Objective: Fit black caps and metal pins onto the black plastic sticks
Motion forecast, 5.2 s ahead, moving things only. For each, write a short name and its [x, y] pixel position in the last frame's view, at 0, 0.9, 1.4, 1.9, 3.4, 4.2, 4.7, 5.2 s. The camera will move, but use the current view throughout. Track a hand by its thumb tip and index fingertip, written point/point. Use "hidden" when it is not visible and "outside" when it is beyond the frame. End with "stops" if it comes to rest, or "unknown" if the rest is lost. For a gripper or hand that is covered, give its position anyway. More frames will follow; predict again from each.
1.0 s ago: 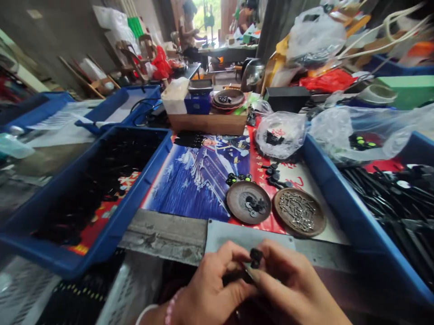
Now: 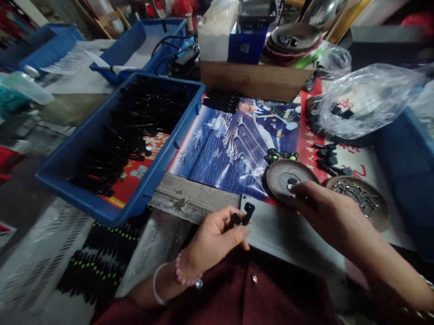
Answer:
black plastic stick: [233, 223] [247, 236] [244, 233] [254, 225] [265, 235] [265, 249] [246, 236] [238, 227]
black plastic stick with round head: [247, 216] [262, 233] [259, 229] hidden hidden hidden hidden hidden
small metal washer: [291, 187] [267, 222] [262, 224] hidden hidden hidden hidden hidden
left hand: [252, 226]/[249, 224] [266, 244]/[263, 239] [264, 238]/[258, 234] [261, 220]/[252, 229] [269, 230]/[267, 238] [280, 258]/[266, 253] [253, 236]/[245, 240] [247, 228]/[240, 232]
right hand: [294, 199]/[293, 197] [271, 214]/[274, 225] [264, 217]/[269, 225] [262, 220]/[262, 226] [271, 225]/[269, 234] [282, 243]/[273, 238] [313, 144]/[319, 146] [311, 148]/[317, 151]

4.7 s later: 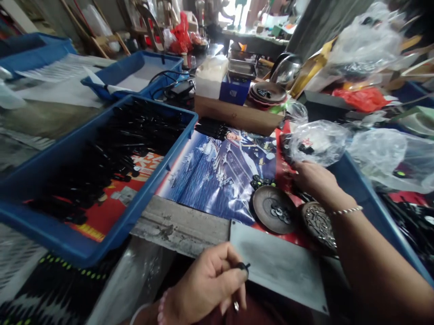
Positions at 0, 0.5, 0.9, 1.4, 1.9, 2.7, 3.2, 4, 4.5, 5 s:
black plastic stick: [240, 268] [232, 258] [249, 264] [261, 273] [257, 270] [256, 277] hidden hidden hidden [253, 277]
black cap with stem: hidden [292, 188] [263, 264] [274, 268] [277, 257] [266, 272] [259, 272] [262, 268] [265, 263] [260, 244]
left hand: [248, 269]/[239, 274] [241, 259]/[234, 264] [260, 265]/[250, 269] [274, 276]/[263, 280] [269, 272]/[259, 275] [265, 282]/[258, 282] [263, 280]/[256, 249] [271, 273]/[264, 250] [274, 271]/[268, 245] [264, 250]/[257, 232]
right hand: [290, 174]/[294, 177] [291, 181]/[295, 183] [259, 245]/[254, 241] [277, 247]/[274, 256] [280, 238]/[277, 251] [263, 250]/[276, 269] [259, 255]/[264, 269] [267, 244]/[260, 261] [268, 242]/[262, 257] [321, 225]/[320, 217]

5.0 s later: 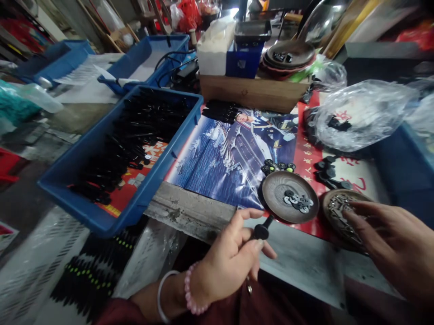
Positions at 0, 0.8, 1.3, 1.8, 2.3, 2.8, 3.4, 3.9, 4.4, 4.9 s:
black plastic stick: [252, 262] [262, 264] [256, 257] [247, 245] [252, 239] [256, 247] [257, 250] [259, 254] [257, 255] hidden
black cap with stem: [262, 231] [271, 237] [267, 237] [258, 233] [258, 232] [263, 240] [265, 242] [268, 247] [265, 253] [264, 260]
metal pin: hidden hidden [295, 246] [262, 239] [261, 237] hidden hidden hidden hidden hidden
left hand: [265, 237]/[260, 218] [277, 245]/[267, 224] [273, 247]/[269, 226] [255, 243]/[265, 226] [249, 243]/[260, 221] [254, 253]/[265, 231] [259, 259]/[271, 237] [264, 265]/[272, 251] [271, 258]/[267, 263] [264, 264]/[270, 273]
right hand: [345, 214]/[346, 206] [367, 211]/[362, 210] [300, 248]/[296, 249] [268, 241]/[273, 252] [268, 239]/[271, 246] [267, 243]/[267, 227] [262, 248]/[260, 234] [262, 249]/[260, 244] [266, 245]/[261, 251] [266, 255]/[262, 261]

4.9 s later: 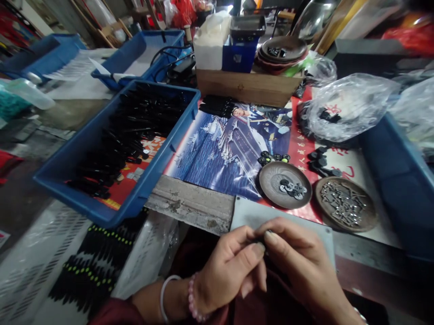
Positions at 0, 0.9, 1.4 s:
black cap with stem: [262, 240] [234, 147] [226, 123]
left hand: [262, 243]/[267, 252] [231, 229]/[231, 198] [181, 181]/[180, 173]
right hand: [264, 235]/[260, 242] [242, 224]/[234, 233] [223, 126]/[227, 125]

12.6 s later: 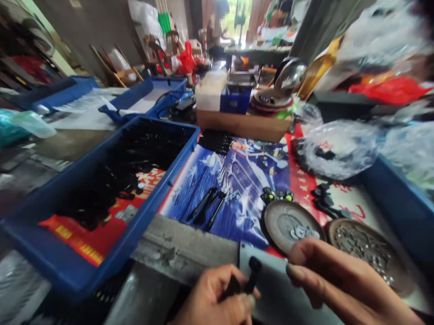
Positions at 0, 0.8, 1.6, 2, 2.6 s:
black plastic stick: [231, 290] [258, 320] [274, 322] [281, 321] [263, 277]
black plastic stick with round head: [252, 275] [278, 321] [281, 311] [287, 321] [266, 274]
small metal washer: [288, 263] [281, 304] hidden hidden hidden
left hand: [259, 295]/[256, 298] outside [290, 311]/[274, 314] outside/[280, 324] [273, 284]/[266, 282]
right hand: [290, 266]/[296, 281] [283, 298]/[280, 308] [291, 302]/[285, 308] [296, 324]/[283, 314] outside/[268, 294]

